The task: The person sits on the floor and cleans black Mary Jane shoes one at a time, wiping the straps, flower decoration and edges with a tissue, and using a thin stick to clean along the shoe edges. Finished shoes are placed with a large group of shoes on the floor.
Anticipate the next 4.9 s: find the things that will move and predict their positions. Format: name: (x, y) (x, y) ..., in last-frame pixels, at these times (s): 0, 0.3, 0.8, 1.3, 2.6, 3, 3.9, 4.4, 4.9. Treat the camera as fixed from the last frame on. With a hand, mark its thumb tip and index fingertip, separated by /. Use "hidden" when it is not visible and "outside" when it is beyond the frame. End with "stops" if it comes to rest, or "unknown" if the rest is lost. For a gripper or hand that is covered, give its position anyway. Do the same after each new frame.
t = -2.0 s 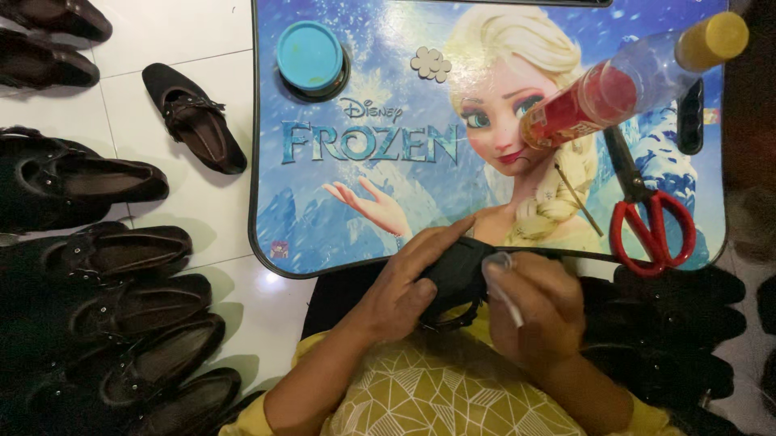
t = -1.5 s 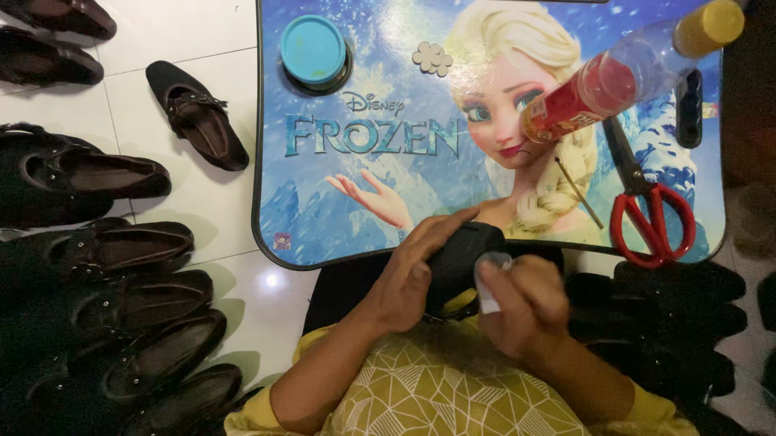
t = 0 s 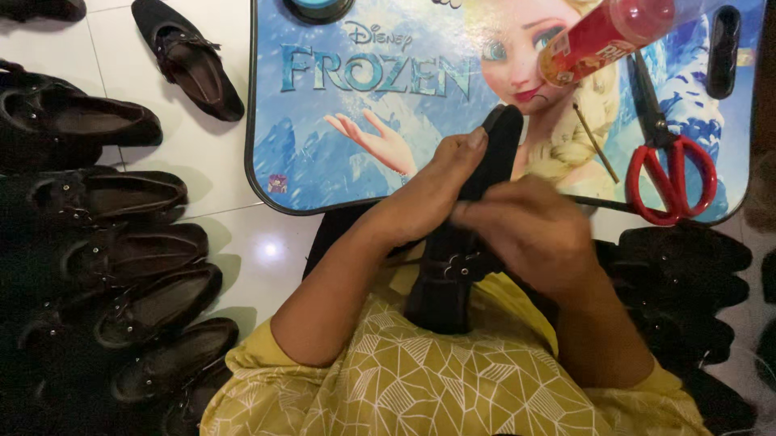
black Mary Jane shoe with flower strap: (467, 224) (473, 227) (473, 224) (468, 219) (293, 124) (296, 120) (302, 133) (316, 156) (273, 163)
white tissue: (460, 211) (466, 267) (450, 300) (473, 302) (448, 268) (392, 212) (401, 241) (426, 245) (458, 159)
left hand: (473, 141)/(489, 150) (484, 141)/(492, 149) (480, 143)/(488, 147) (435, 172)/(463, 138) (296, 181)/(245, 141) (304, 173)/(247, 140) (301, 162)/(247, 133) (254, 171)/(297, 119) (234, 195)/(273, 147)
right hand: (475, 223)/(469, 208) (482, 284)/(475, 270) (471, 315)/(459, 304) (462, 317)/(458, 308) (450, 280)/(444, 260) (407, 226)/(400, 207) (408, 248)/(399, 233) (423, 260)/(427, 251) (487, 163)/(494, 137)

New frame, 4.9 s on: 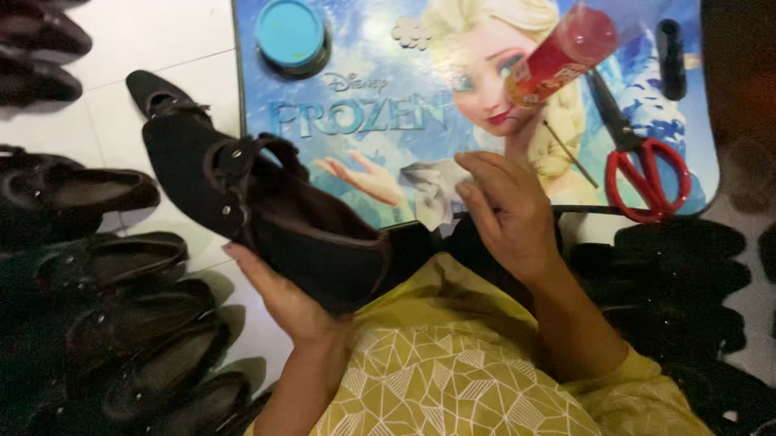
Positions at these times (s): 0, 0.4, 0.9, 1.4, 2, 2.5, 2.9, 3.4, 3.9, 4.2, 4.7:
black Mary Jane shoe with flower strap: (267, 212) (282, 203) (296, 191) (299, 190) (299, 190) (302, 195) (262, 220) (241, 213) (204, 250) (185, 267) (193, 309)
thin wooden stick: (570, 154) (548, 155) (402, 252) (405, 257) (404, 260) (433, 236) (417, 240) (407, 236) (327, 280) (304, 300) (307, 218)
left hand: (232, 247)/(265, 197) (279, 232)/(241, 215) (312, 222)/(249, 209) (314, 224)/(248, 208) (314, 223)/(249, 210) (290, 228)/(254, 199) (189, 242)/(234, 173) (176, 239)/(220, 175) (207, 286)/(226, 255) (193, 312)/(219, 296) (169, 350)/(211, 328)
right hand: (469, 186)/(471, 162) (553, 156)/(562, 156) (424, 261)/(423, 253) (429, 262)/(422, 256) (424, 268)/(422, 258) (458, 246)/(451, 236) (443, 249)/(439, 238) (437, 237)/(434, 226) (375, 257)/(369, 246) (358, 272)/(351, 260) (352, 191)/(349, 182)

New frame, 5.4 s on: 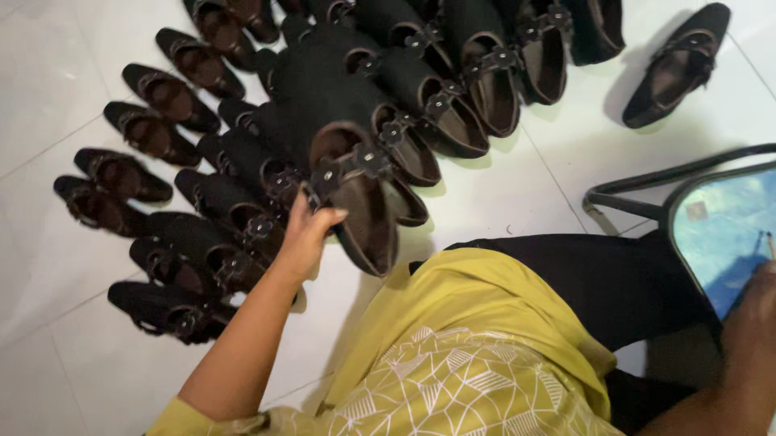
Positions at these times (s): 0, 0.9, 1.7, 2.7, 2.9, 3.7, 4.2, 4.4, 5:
black Mary Jane shoe with flower strap: (337, 163) (334, 220) hidden hidden hidden hidden hidden hidden hidden
black Mary Jane shoe with flower strap: (677, 67) (677, 67) (686, 74) (717, 282) (703, 274) (687, 272) (700, 276) (715, 291) (730, 324)
white tissue: outside outside outside outside outside (775, 327) (748, 325) (767, 370) outside
thin wooden stick: (769, 247) (769, 259) outside outside stops
left hand: (341, 211)/(337, 181) (365, 262)/(338, 262) (695, 135)/(708, 88) (654, 316)/(668, 296) (640, 298)/(636, 281) (635, 276)/(629, 262) (641, 279)/(633, 267) (643, 306)/(641, 283) (631, 355)/(700, 263)
right hand: (762, 276)/(754, 274) (762, 291)/(750, 297) outside (746, 392)/outside outside (710, 334)/(740, 326) (694, 329)/(719, 317) (718, 357)/(736, 348) outside

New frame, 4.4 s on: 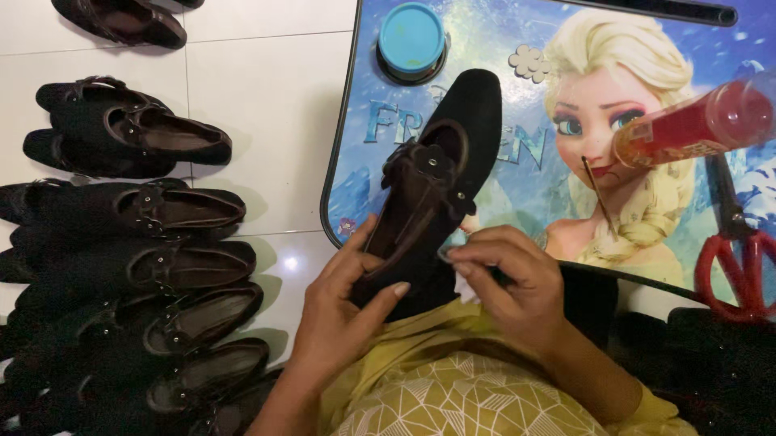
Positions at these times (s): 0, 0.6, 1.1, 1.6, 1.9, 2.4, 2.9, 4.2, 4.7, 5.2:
black Mary Jane shoe with flower strap: (429, 194) (460, 195) (493, 204) (488, 207) (468, 211) (463, 217) (478, 206) (512, 203) (507, 199) (504, 203)
white tissue: (458, 274) (513, 242) (490, 236) (722, 246) outside outside outside (494, 311) (510, 301) (633, 253)
plastic bottle with red label and yellow cap: (703, 124) (703, 124) (703, 124) (703, 124) (703, 124) (718, 120) outside (722, 123) stops
left hand: (399, 289)/(382, 276) (451, 296)/(383, 223) (430, 289)/(427, 245) (423, 284)/(432, 246) (458, 333)/(420, 248) (460, 331)/(401, 231) (487, 338)/(422, 230) (500, 332)/(435, 231) (501, 333)/(428, 227) (504, 331)/(426, 226)
right hand: (459, 261)/(453, 249) (503, 236)/(504, 221) (503, 246)/(500, 230) outside outside outside outside (507, 340)/(504, 309) (520, 315)/(515, 301) (640, 231)/(655, 212)

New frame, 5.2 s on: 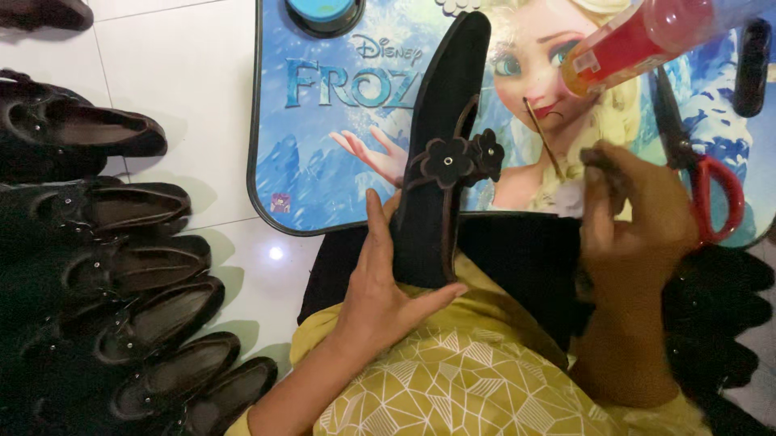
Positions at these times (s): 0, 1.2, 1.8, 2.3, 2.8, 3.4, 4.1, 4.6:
black Mary Jane shoe with flower strap: (444, 155) (437, 153) (439, 152) (439, 153) (442, 152) (437, 148) (404, 152) (418, 167)
white tissue: (580, 191) (592, 156) (592, 156) (592, 156) (592, 156) (592, 156) (592, 156) (582, 166)
thin wooden stick: (543, 139) (454, 226) (452, 229) (450, 232) (454, 234) (478, 199) (512, 150) (530, 145)
left hand: (460, 289)/(362, 190) (442, 283)/(350, 174) (441, 285)/(348, 177) (444, 285)/(350, 176) (443, 285)/(350, 175) (440, 282)/(349, 173) (368, 251)/(360, 186) (374, 246)/(381, 206)
right hand: (584, 168)/(597, 145) (471, 232)/(475, 221) (477, 233)/(472, 224) (475, 238)/(472, 226) (481, 231)/(469, 231) (513, 270)/(506, 260) (511, 164)/(513, 143) (583, 143)/(587, 121)

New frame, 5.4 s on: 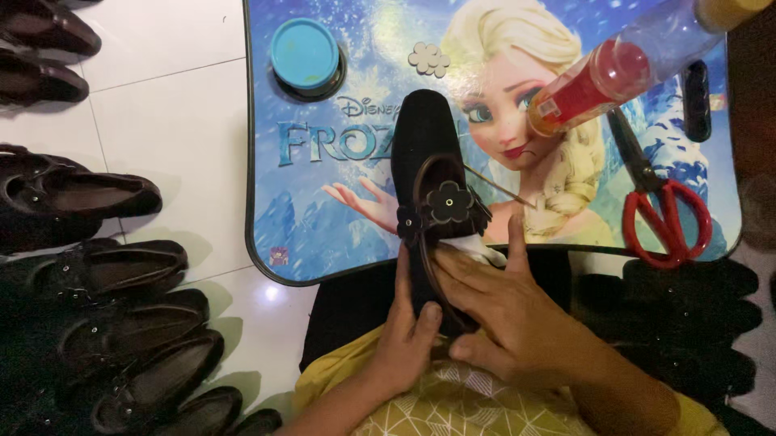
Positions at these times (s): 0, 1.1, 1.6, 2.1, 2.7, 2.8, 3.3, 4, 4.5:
black Mary Jane shoe with flower strap: (434, 206) (443, 207) (437, 209) (438, 208) (446, 210) (457, 213) (450, 221) (451, 216) (475, 245)
white tissue: (470, 249) hidden (457, 256) hidden hidden hidden (472, 173) (501, 123) hidden
left hand: (437, 305)/(404, 244) (457, 313)/(409, 241) (410, 298)/(395, 243) (384, 297)/(399, 241) (398, 299)/(398, 242) (403, 298)/(400, 245) (409, 304)/(407, 239) (410, 294)/(404, 239) (440, 317)/(420, 257)
right hand: (460, 343)/(434, 261) (441, 278)/(434, 235) (462, 302)/(453, 296) (429, 299)/(427, 290) (446, 276)/(444, 268) (455, 306)/(455, 299) (465, 177)/(466, 164) (499, 126)/(499, 118) (553, 166)/(550, 157)

